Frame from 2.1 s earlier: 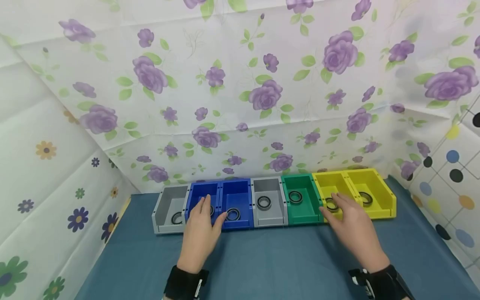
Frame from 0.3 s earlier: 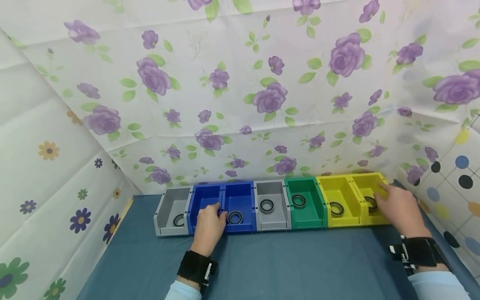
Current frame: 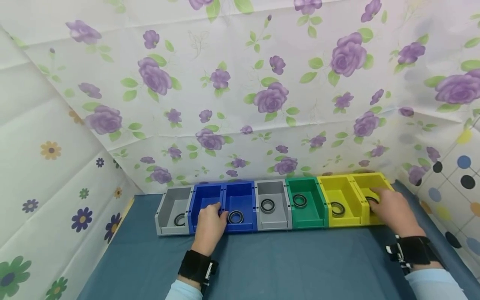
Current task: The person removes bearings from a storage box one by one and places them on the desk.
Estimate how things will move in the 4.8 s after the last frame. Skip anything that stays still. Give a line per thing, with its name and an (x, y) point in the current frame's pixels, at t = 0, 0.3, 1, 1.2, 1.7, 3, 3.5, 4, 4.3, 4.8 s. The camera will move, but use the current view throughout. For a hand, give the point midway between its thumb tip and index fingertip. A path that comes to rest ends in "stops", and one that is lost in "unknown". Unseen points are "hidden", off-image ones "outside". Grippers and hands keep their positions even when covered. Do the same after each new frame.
black and silver ring bearing: (371, 203) (371, 202) (370, 202) (370, 201) hidden (382, 233) (379, 240) stops

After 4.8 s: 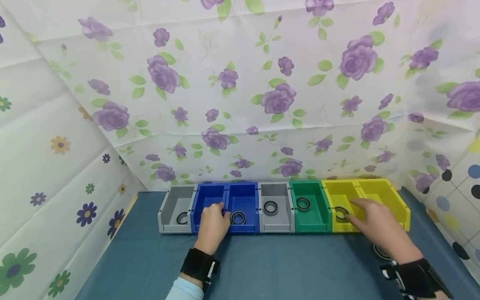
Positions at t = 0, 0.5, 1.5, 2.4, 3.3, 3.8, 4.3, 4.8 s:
black and silver ring bearing: (341, 214) (341, 214) (338, 209) (339, 210) (345, 208) (355, 204) (356, 227) (358, 243)
right hand: (341, 207) (334, 205) (332, 208) (333, 212) (336, 210) (339, 205) (342, 229) (342, 244)

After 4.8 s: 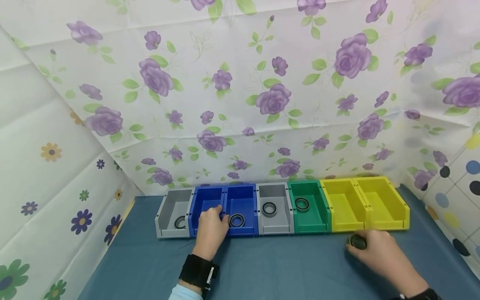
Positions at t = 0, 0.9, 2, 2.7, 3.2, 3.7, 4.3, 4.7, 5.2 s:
right hand: (342, 244) (346, 249) (329, 223) (296, 204) (292, 204) (292, 205) (292, 206) (292, 206) (295, 211)

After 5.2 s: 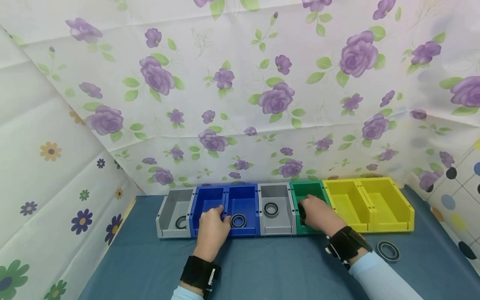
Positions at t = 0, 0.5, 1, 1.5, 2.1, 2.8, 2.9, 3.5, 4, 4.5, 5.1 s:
black and silver ring bearing: (302, 212) (303, 210) (307, 203) (322, 203) (338, 228) (339, 252) (338, 252) (339, 255) stops
right hand: (297, 212) (297, 212) (298, 203) (310, 203) (324, 225) (324, 251) (324, 252) (326, 256) (327, 257) (322, 237) (316, 200)

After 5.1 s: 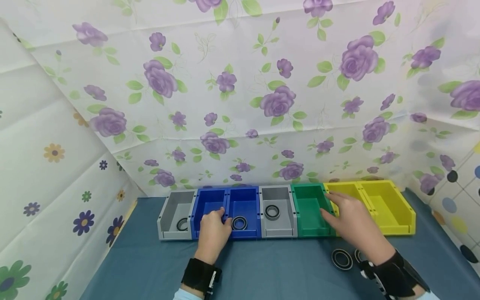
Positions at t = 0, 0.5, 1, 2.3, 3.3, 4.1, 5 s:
black and silver ring bearing: (272, 212) (272, 212) (272, 212) hidden (270, 207) (279, 202) (299, 230)
left hand: (226, 211) (226, 211) (226, 211) (284, 205) (280, 215) (286, 204) (303, 226)
right hand: (317, 202) (320, 202) (324, 208) stops

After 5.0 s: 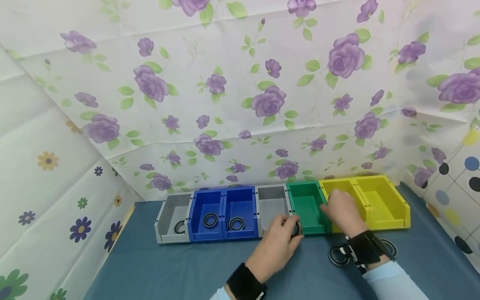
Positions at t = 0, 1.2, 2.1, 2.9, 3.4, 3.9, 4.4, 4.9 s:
black and silver ring bearing: (294, 228) (312, 256) stops
left hand: (298, 224) (307, 256) (309, 247) (255, 204) (245, 210) (247, 213) (247, 219) (245, 218)

